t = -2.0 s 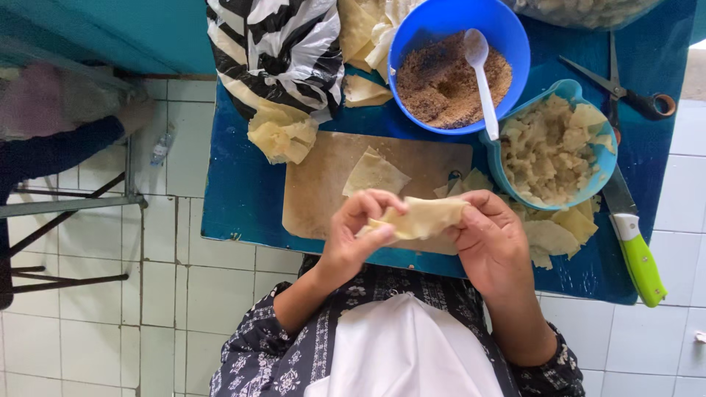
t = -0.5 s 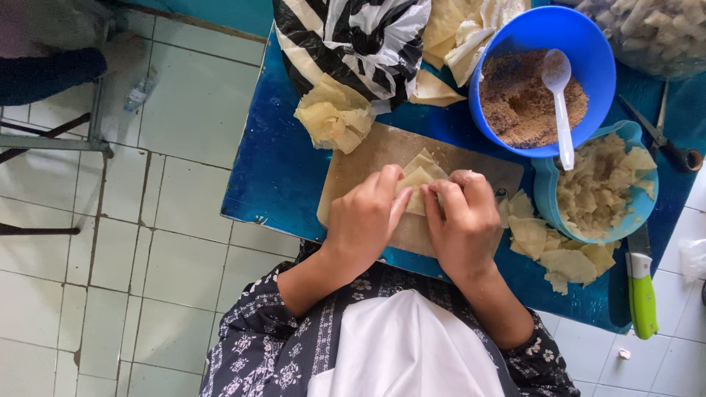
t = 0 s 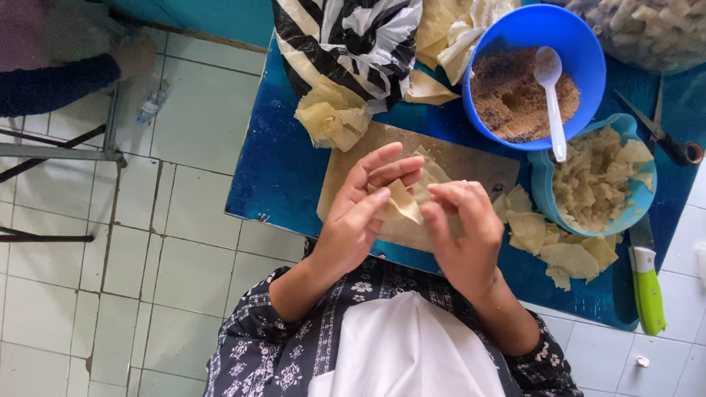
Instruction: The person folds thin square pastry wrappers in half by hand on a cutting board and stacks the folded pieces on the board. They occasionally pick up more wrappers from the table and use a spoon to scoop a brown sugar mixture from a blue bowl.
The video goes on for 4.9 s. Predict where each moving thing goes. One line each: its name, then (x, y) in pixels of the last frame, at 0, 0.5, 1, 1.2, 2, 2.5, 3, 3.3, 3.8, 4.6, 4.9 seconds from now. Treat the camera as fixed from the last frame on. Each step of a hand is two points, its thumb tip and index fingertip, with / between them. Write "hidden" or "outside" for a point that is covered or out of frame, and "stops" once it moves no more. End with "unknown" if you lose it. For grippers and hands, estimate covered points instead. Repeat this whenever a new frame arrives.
thin pale pastry wrapper: (425, 148) (427, 87) (429, 15) stops
small folded pastry wrapper: (402, 201) (429, 182) (469, 150) (511, 123) hidden hidden hidden hidden hidden hidden hidden
small pale pastry wrapper: hidden (406, 212) (391, 189) (414, 169) (502, 96) outside hidden hidden hidden hidden hidden
bunch of pale yellow pastry wrappers: hidden hidden hidden hidden hidden outside outside outside outside (609, 34) outside
left hand: (385, 193)/(397, 148) (399, 191)/(417, 167) (380, 180)/(403, 158) (395, 166)/(406, 135) (429, 70)/(441, 33) outside outside outside outside (572, 38)/(593, 16) outside
right hand: (421, 204)/(434, 191) (447, 194)/(437, 190) (487, 168)/(489, 151) (531, 143)/(540, 136) (511, 102)/(520, 87) outside outside outside outside (692, 28)/outside (621, 64)/(665, 17)

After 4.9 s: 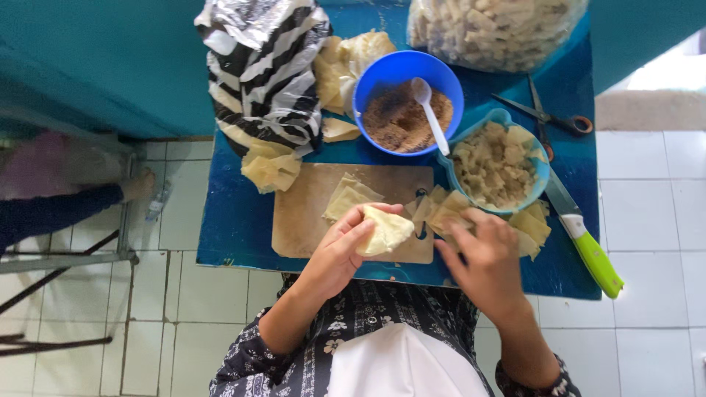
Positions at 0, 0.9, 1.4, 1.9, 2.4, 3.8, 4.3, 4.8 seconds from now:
bunch of pale yellow pastry wrappers: (383, 230) (340, 226) (308, 224) (296, 219) (264, 208) (289, 237) (288, 228) (294, 234)
thin translucent pastry wrapper: hidden hidden hidden hidden hidden (377, 219) (364, 240) (364, 244)
left hand: (367, 221)/(388, 210) (324, 224)/(341, 195) (327, 224)/(335, 211) (314, 217)/(312, 212) (242, 196)/(274, 173) (310, 232)/(317, 220) (307, 224)/(310, 219) (309, 236)/(309, 217)
right hand: (443, 246)/(450, 224) (381, 207)/(372, 207) (325, 232)/(316, 219) (348, 209)/(351, 203) (331, 198)/(327, 190) (332, 216)/(339, 196) (323, 236)/(322, 211) (334, 235)/(335, 231)

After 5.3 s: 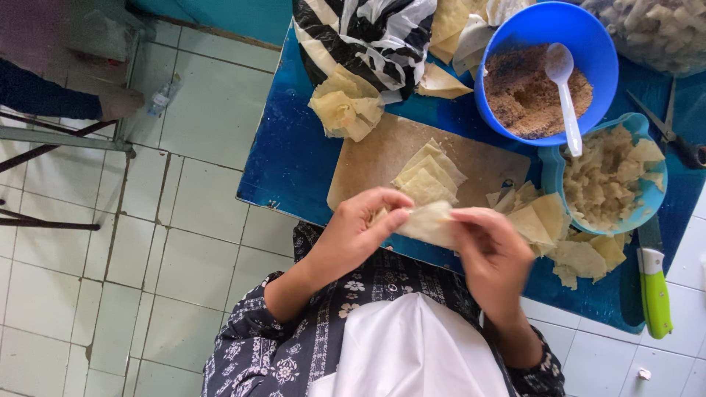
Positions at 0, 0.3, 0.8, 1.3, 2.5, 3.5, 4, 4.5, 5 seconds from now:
bunch of pale yellow pastry wrappers: (384, 218) (400, 218) (430, 235) (388, 232) (359, 234) (313, 285) (366, 309) (416, 311) (417, 270)
thin translucent pastry wrapper: (429, 224) (553, 197) (556, 215) stops
left hand: (403, 216)/(408, 205) (370, 181)/(419, 163) (419, 232)/(450, 194) (404, 220)/(418, 213) (372, 231)/(370, 223) (290, 272)/(302, 244) (356, 298)/(368, 259) (390, 311)/(423, 255) (412, 266)/(421, 219)
right hand: (456, 228)/(458, 217) (551, 212)/(559, 200) (461, 234)/(468, 224) (453, 217)/(472, 207) (407, 230)/(408, 224) outside outside (411, 341)/(416, 331) (431, 281)/(427, 276)

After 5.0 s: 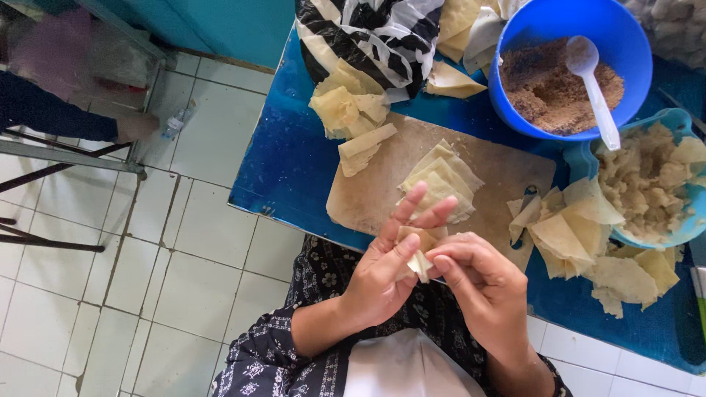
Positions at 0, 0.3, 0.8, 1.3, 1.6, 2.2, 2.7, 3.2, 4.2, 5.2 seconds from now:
bunch of pale yellow pastry wrappers: (420, 247) (418, 241) (433, 246) (416, 273) (408, 268) (400, 259) (393, 251) (398, 244) (386, 243) (420, 251)
left hand: (413, 239)/(423, 186) (409, 233)/(415, 179) (433, 259)/(449, 236) (407, 261)/(430, 249) (406, 257)/(423, 250) (416, 208)/(407, 205) (391, 215)/(410, 200) (408, 252)/(409, 231) (369, 219)/(402, 179) (403, 249)/(396, 249)
right hand: (438, 263)/(433, 256) (435, 263)/(435, 255) (450, 266)/(451, 259) (476, 269)/(483, 265) (457, 270)/(448, 250) (440, 215)/(448, 217) (420, 249)/(413, 235) (439, 247)/(441, 234) (409, 250)/(415, 232) (440, 243)/(446, 234)

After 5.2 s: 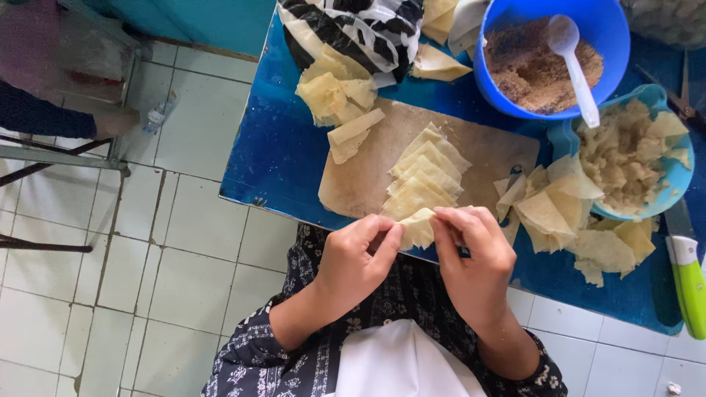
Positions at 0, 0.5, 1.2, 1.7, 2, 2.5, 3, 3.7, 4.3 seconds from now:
left hand: (399, 228)/(393, 229) (391, 240)/(404, 221) (387, 240)/(403, 221) (397, 232)/(413, 212) (401, 233)/(414, 207) (399, 230)/(413, 206) (401, 234)/(414, 212) (400, 234)/(416, 209) (414, 243)/(417, 206)
right hand: (435, 221)/(441, 211) (487, 232)/(483, 209) (599, 234)/(605, 219) (529, 254)/(481, 203) (462, 217)/(411, 174) (466, 201)/(428, 169) (472, 212)/(425, 193) (481, 172)/(441, 142) (497, 161)/(451, 113)

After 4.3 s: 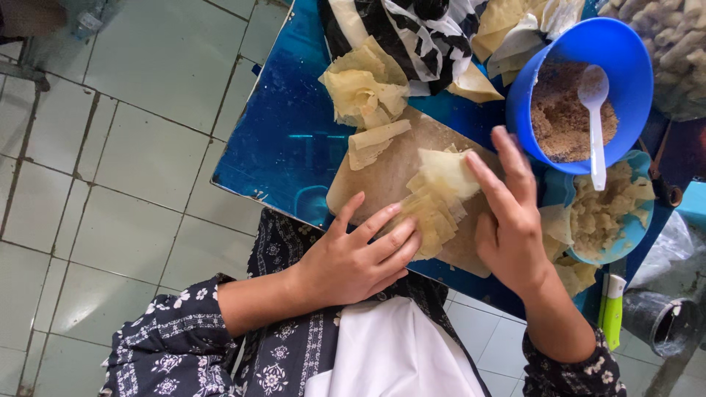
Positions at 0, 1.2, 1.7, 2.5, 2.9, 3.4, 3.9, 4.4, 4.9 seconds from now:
triangular folded pastry wrapper: (448, 173) (463, 211) (436, 224) (360, 194) (324, 186) stops
left hand: (405, 267)/(416, 235) (387, 255)/(397, 235) (412, 230)/(416, 186) (355, 180)/(349, 165) (376, 210)/(400, 185) (387, 206)/(411, 180) (384, 208)/(411, 179) stops
right hand: (496, 208)/(471, 158) (489, 242)/(477, 204) (474, 245)/(451, 212) (469, 218)/(439, 179) (464, 216)/(432, 167) (468, 209)/(434, 177) (478, 182)/(461, 142) (458, 197)/(446, 153) (501, 289)/(499, 248)

